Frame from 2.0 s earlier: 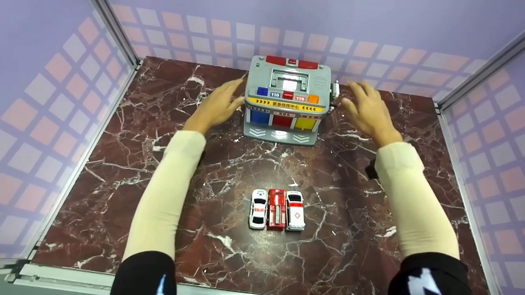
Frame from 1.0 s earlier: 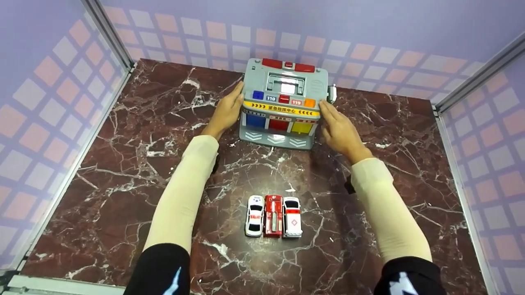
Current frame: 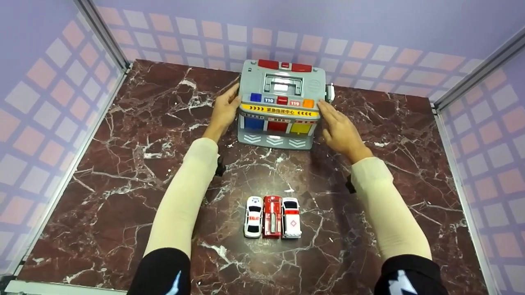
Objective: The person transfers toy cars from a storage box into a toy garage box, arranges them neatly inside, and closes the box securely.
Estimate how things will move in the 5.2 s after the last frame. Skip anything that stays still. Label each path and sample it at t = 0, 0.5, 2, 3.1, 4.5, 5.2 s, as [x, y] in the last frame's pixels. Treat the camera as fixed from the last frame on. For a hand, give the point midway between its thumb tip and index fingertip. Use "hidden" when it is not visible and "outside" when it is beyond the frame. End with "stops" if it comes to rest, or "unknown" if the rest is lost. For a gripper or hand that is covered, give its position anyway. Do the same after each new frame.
right hand: [319, 113] [316, 109] [313, 110] [316, 109] [314, 107] [299, 189]

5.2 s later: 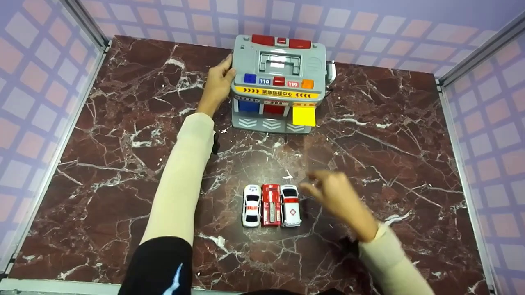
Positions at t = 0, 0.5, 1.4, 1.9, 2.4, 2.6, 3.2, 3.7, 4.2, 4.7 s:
white toy ambulance with red cross: [290, 205] [290, 205] [294, 206] [304, 191] [304, 181] [303, 178] [302, 165] [301, 154] [301, 150] [302, 144]
right hand: [298, 177] [291, 205] [295, 217] [302, 202] [303, 191] [303, 187] [302, 174] [301, 164] [302, 158] [302, 153]

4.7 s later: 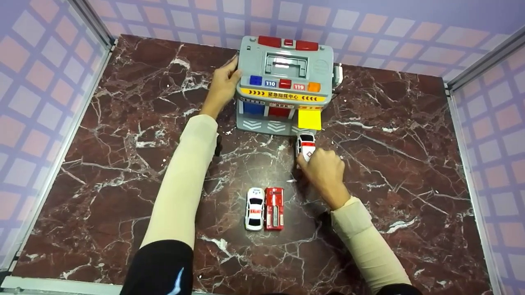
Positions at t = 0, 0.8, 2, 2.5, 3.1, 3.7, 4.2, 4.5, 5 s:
white toy ambulance with red cross: [307, 147] [306, 141] [305, 136] [305, 134] [304, 132] [304, 131] [304, 131] [304, 131] hidden
right hand: [307, 157] [305, 149] [304, 143] [303, 140] [302, 138] [302, 138] [302, 137] stops

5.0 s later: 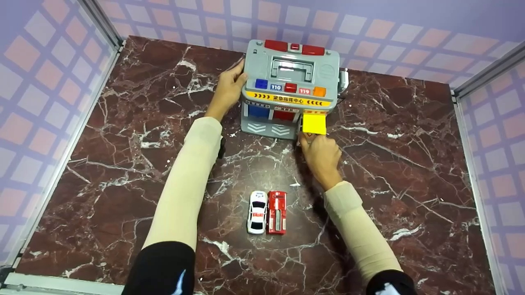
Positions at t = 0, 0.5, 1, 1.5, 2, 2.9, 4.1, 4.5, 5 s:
right hand: [306, 138] [308, 131] [307, 132] [312, 132] [311, 137] [314, 131] [316, 128] [335, 113] [324, 101]

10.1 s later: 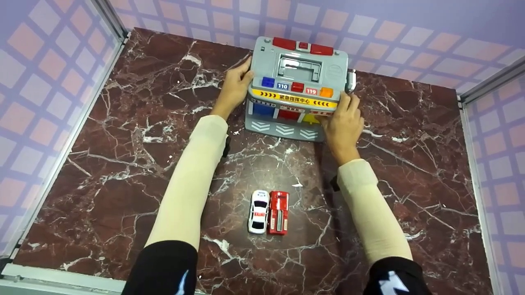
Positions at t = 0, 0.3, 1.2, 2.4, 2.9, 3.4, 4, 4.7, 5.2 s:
right hand: [325, 101] [329, 102] [312, 92] [298, 93] [298, 92] [299, 93] [299, 93] [299, 93] [294, 120]

